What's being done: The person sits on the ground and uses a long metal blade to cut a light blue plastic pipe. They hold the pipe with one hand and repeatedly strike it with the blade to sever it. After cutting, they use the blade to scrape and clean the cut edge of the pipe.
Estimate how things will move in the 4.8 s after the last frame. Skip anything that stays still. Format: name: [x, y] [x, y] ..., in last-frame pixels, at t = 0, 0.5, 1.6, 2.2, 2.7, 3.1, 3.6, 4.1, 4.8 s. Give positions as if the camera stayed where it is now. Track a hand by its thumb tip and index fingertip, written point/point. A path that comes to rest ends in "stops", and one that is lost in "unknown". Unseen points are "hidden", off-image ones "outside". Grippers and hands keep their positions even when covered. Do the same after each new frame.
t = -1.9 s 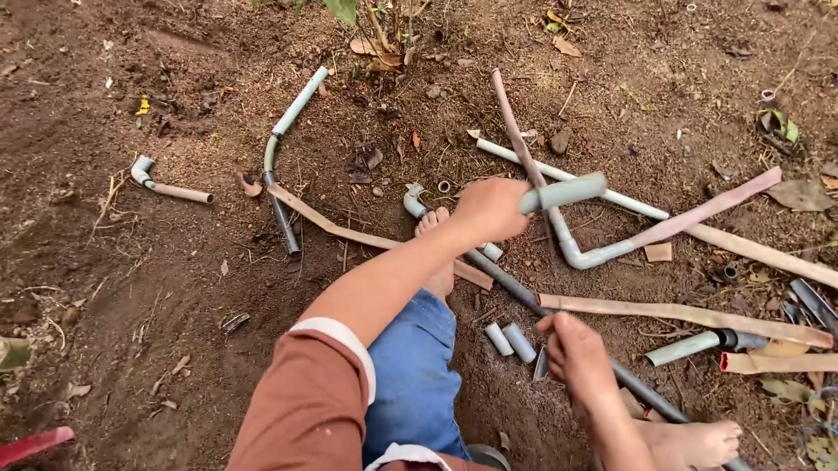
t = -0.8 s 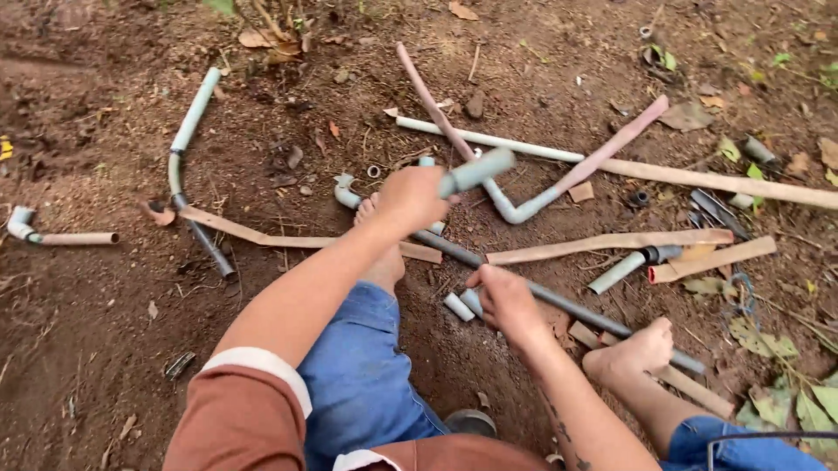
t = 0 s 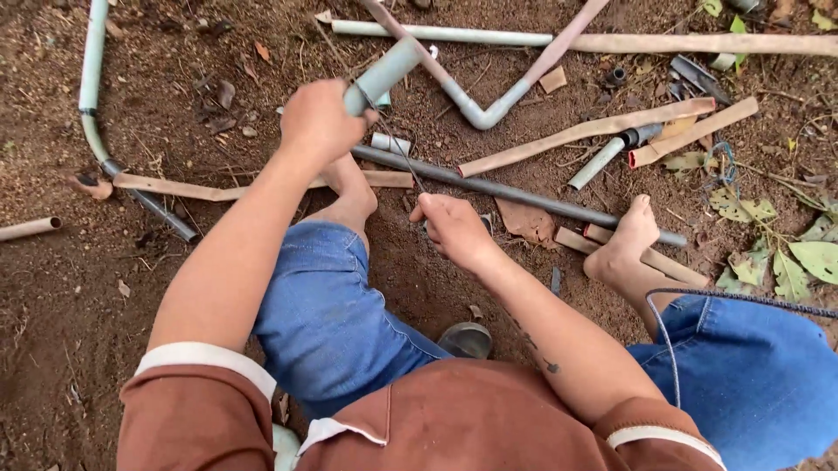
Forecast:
short light blue plastic pipe: [372, 84] [425, 131] [374, 95] [407, 114] [399, 71] [400, 60] [436, 82] [415, 87] [413, 121]
long metal saw blade with black handle: [402, 157] [415, 151] [387, 138] [411, 140] [427, 130] [425, 123] [445, 142] [438, 146] [416, 136]
left hand: [364, 118]/[350, 115] [395, 153]/[396, 144] [364, 131]/[356, 122] [375, 143]/[384, 141] [382, 113]/[384, 103] [367, 102]/[376, 85] [407, 112]/[416, 117] [395, 130]/[394, 109] [390, 147]/[395, 137]
right hand: [425, 197]/[413, 224] [433, 172]/[415, 199] [416, 174]/[402, 192] [430, 163]/[418, 194] [459, 178]/[449, 203] [463, 189]/[448, 214] [470, 181]/[453, 207] [463, 195]/[450, 217] [458, 200]/[441, 218]

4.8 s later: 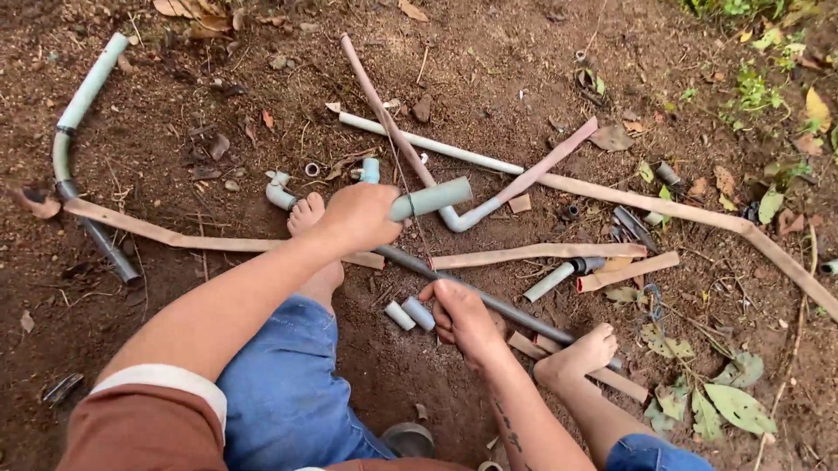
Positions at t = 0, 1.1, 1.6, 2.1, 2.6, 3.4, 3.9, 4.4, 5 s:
short light blue plastic pipe: [416, 203] [438, 200] [428, 196] [431, 203] [435, 205] [450, 216] [449, 218] [451, 223] [443, 220]
long metal saw blade with black handle: [415, 216] [453, 250] [508, 235] [503, 235] [495, 236] [458, 233] [458, 232] [464, 225] [449, 247]
left hand: [391, 221]/[394, 212] [408, 211]/[399, 196] [411, 203]/[393, 195] [408, 210]/[402, 190] [423, 210]/[409, 192] [433, 232]/[445, 223] [433, 237]/[448, 228] [436, 241]/[446, 247] [432, 251]/[429, 242]
right hand: [443, 281]/[422, 294] [483, 362]/[478, 339] [500, 360]/[490, 342] [500, 361]/[490, 342] [498, 363]/[487, 342] [496, 358]/[480, 334] [497, 357]/[481, 338] [501, 354]/[483, 336] [491, 357]/[474, 342]

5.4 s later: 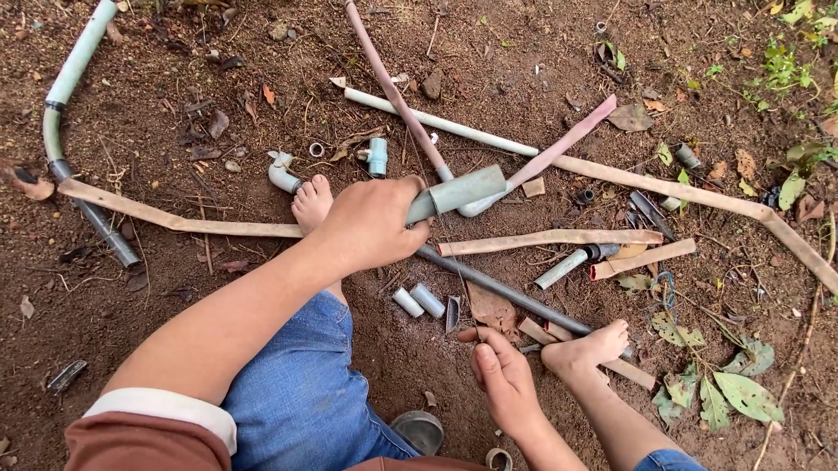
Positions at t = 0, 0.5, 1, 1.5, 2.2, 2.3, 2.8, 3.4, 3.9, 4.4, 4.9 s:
short light blue plastic pipe: [439, 199] [414, 178] [461, 235] [438, 177] [462, 206] [445, 192] [458, 225] [437, 196] [444, 194] [449, 211] [427, 196]
long metal saw blade with black handle: [446, 242] [434, 237] [453, 240] [441, 234] [458, 216] [453, 234] [451, 225] [441, 243] [436, 216] [445, 224] [436, 236]
left hand: [411, 217]/[409, 213] [387, 207]/[381, 205] [429, 249]/[429, 238] [412, 205]/[412, 196] [427, 233]/[427, 223] [420, 219]/[416, 212] [424, 241]/[426, 230] [413, 222]/[409, 209] [414, 212]/[413, 208] [418, 228]/[417, 217] [401, 222]/[397, 209]
right hand: [480, 347]/[458, 336] [476, 336]/[459, 357] [469, 286]/[447, 310] [466, 303]/[452, 326] [483, 300]/[467, 323] [480, 310]/[467, 333] [464, 277]/[448, 296] [461, 304]/[446, 323] [457, 314]/[443, 335] [464, 291]/[447, 318] [465, 298]/[449, 325]

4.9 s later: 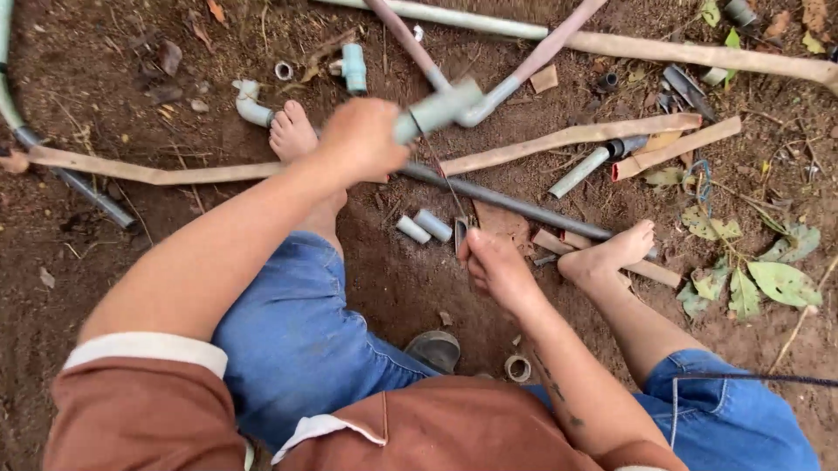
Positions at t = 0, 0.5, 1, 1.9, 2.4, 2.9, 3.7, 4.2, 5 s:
short light blue plastic pipe: [423, 118] [415, 98] [409, 125] [385, 97] [424, 130] [466, 180] [438, 130] [405, 106] [392, 95]
long metal saw blade with black handle: [437, 164] [426, 140] [418, 159] [412, 173] [500, 136] [552, 89] [540, 100] [400, 112] [408, 134]
left hand: [396, 152]/[392, 137] [391, 129]/[385, 128] [383, 150]/[377, 141] [367, 132]/[356, 122] [428, 167]/[415, 152] [450, 209]/[443, 182] [418, 149]/[410, 134] [387, 134]/[374, 129] [377, 128]/[364, 113]
right hand: [474, 228]/[459, 257] [471, 225]/[458, 255] [459, 251]/[442, 271] [476, 269]/[468, 279] [518, 254]/[502, 239] [522, 167]/[523, 151] [518, 206]/[494, 196] [459, 223]/[461, 200] [471, 241]/[463, 236]

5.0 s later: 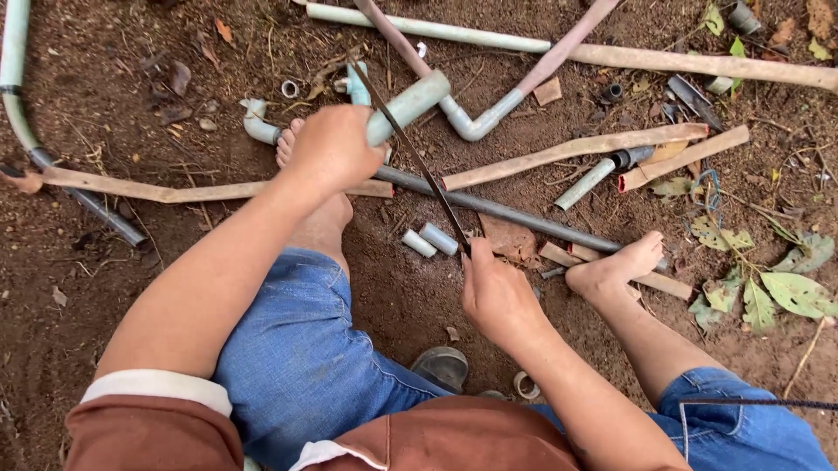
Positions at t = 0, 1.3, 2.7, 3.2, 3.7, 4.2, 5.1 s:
short light blue plastic pipe: [395, 114] [438, 140] [455, 160] [417, 123] [452, 167] [428, 107] [447, 166]
long metal saw blade with black handle: [411, 154] [429, 132] [439, 127] [431, 161] [439, 154] [437, 151] [437, 162]
left hand: [380, 148]/[367, 132] [410, 168]/[406, 149] [418, 182]/[420, 167] [395, 159]/[385, 140] [419, 196]/[419, 182] [397, 145]/[388, 127] [415, 196]/[414, 182]
right hand: [476, 264]/[468, 257] [473, 241]/[467, 236] [464, 226]/[468, 230] [474, 254]/[471, 255] [469, 234]/[469, 236] [472, 235]/[477, 239] [465, 234]/[468, 232]

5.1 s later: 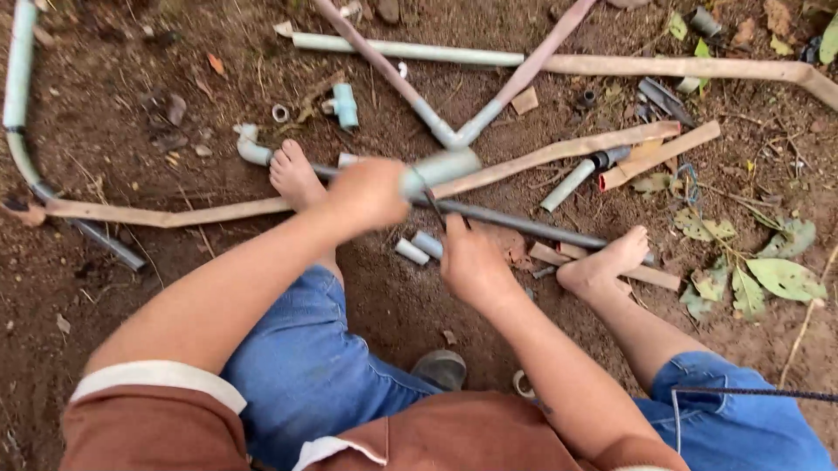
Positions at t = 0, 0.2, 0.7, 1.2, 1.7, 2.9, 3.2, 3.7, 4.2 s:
short light blue plastic pipe: [426, 175] [417, 157] [403, 155] [397, 144] [443, 183] [449, 159] [458, 174] [419, 142] [417, 141]
long metal saw blade with black handle: [416, 173] [427, 187] [403, 168] [405, 170] [425, 147] [447, 169] [434, 127] [423, 161] [414, 156]
left hand: [397, 207]/[395, 193] [394, 186]/[391, 170] [381, 183]/[375, 168] [373, 175]/[366, 160] [409, 202]/[412, 190] [423, 191]/[423, 176] [424, 199]/[426, 184] [398, 175]/[394, 159] [405, 178]/[395, 164]
right hand: [449, 240]/[452, 238] [457, 252]/[458, 255] [453, 259]/[449, 258] [447, 254]/[450, 247] [449, 223]/[454, 218] [472, 229]/[471, 230] [459, 212]/[462, 217] [464, 242]/[469, 243] [474, 258]/[472, 242]

